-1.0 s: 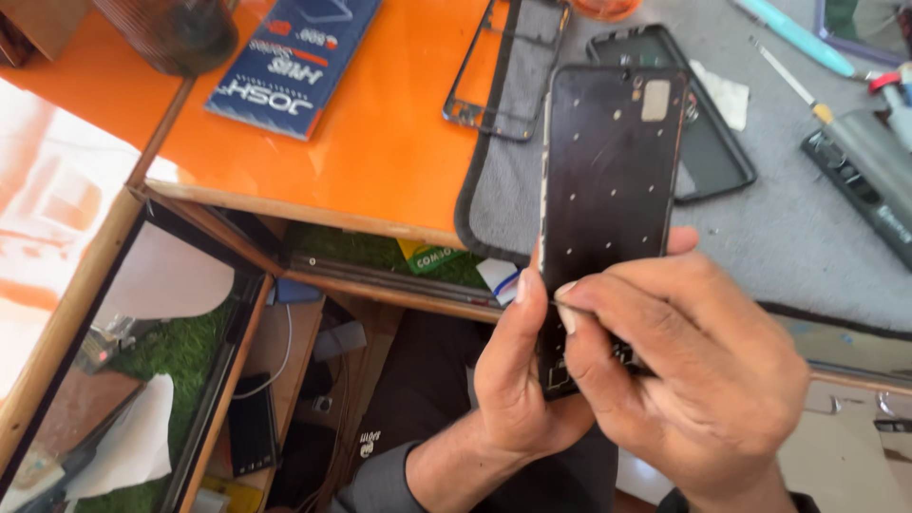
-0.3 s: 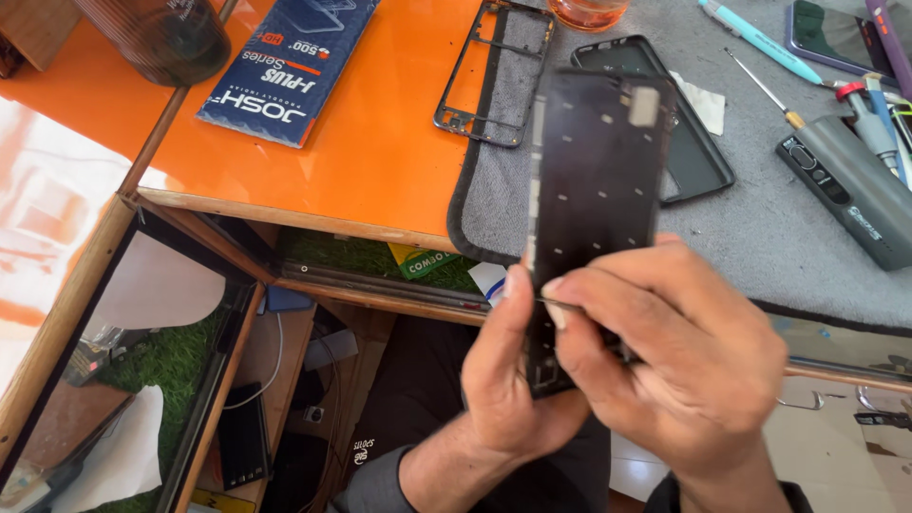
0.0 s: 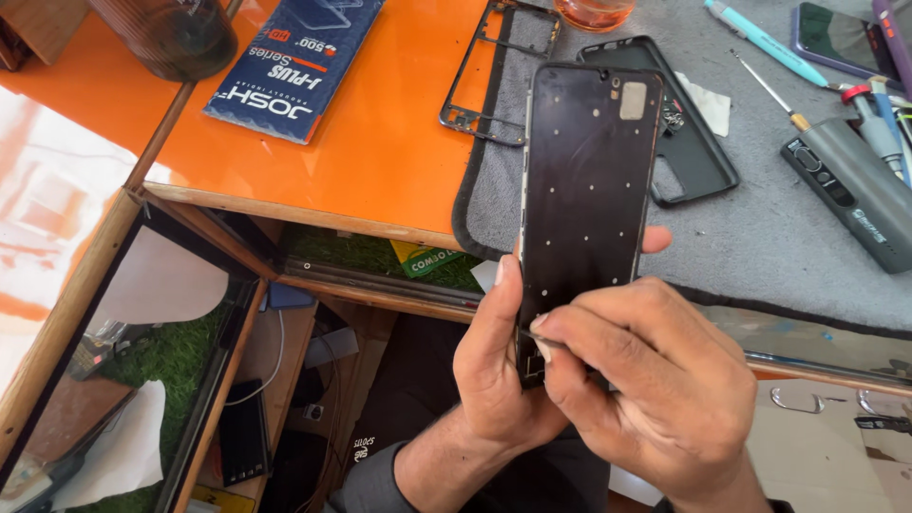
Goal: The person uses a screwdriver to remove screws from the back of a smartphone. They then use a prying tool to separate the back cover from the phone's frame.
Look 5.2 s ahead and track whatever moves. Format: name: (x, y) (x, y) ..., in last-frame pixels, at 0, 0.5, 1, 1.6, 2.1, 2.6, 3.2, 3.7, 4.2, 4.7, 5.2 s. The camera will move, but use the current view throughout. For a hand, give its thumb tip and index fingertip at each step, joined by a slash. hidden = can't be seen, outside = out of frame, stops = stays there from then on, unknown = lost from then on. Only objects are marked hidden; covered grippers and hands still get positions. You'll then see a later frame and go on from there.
black smartphone chassis: (587, 221) (603, 224) (587, 224) (590, 215) (591, 216) (578, 227) (566, 219) (584, 217) stops
thin metal prying blade: (536, 336) (553, 311) (571, 285) (554, 279) (563, 264) (543, 302) (533, 305) (551, 289) (557, 275) (594, 317) (609, 320)
left hand: (502, 266)/(596, 237) (509, 271)/(608, 246) (501, 268)/(570, 228) (511, 268)/(577, 220) (520, 271)/(584, 218) (508, 267)/(582, 222) (487, 267)/(572, 242) (507, 279)/(573, 248) (515, 276)/(578, 255) (543, 279)/(581, 172) (529, 293)/(576, 192)
right hand: (546, 326)/(550, 306) (574, 299)/(582, 285) (573, 281)/(593, 263) (556, 279)/(576, 262) (563, 267)/(586, 249) (542, 299)/(556, 274) (524, 307)/(545, 281) (545, 284)/(568, 265) (552, 275)/(575, 256) (594, 334)/(609, 301) (598, 346)/(618, 295)

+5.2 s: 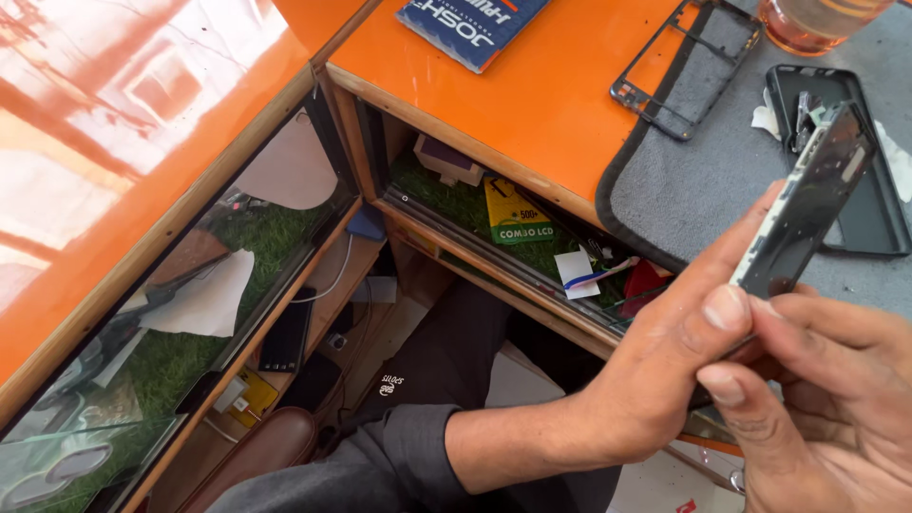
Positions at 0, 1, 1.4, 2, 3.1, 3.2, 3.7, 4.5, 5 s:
black smartphone chassis: (785, 242) (776, 245) (764, 295) (794, 236) (761, 269) (758, 270) (739, 282) (762, 248) (767, 263)
thin metal prying blade: (744, 351) hidden hidden (793, 246) (783, 230) (785, 230) (766, 248) (749, 260) (728, 295)
left hand: (722, 290)/(759, 216) (691, 241)/(771, 202) (720, 290)/(778, 235) (722, 249)/(786, 213) (707, 256)/(772, 231) (704, 254)/(769, 235) (710, 255)/(771, 248) (697, 241)/(761, 245) (699, 245)/(761, 256)
right hand: (721, 371)/(766, 330) (722, 369)/(749, 330) (772, 322)/(778, 303) (797, 258)/(817, 243) (790, 244)/(785, 241) (785, 236)/(789, 232) (766, 257)/(785, 251) (743, 265)/(760, 259) (731, 292)/(745, 287)

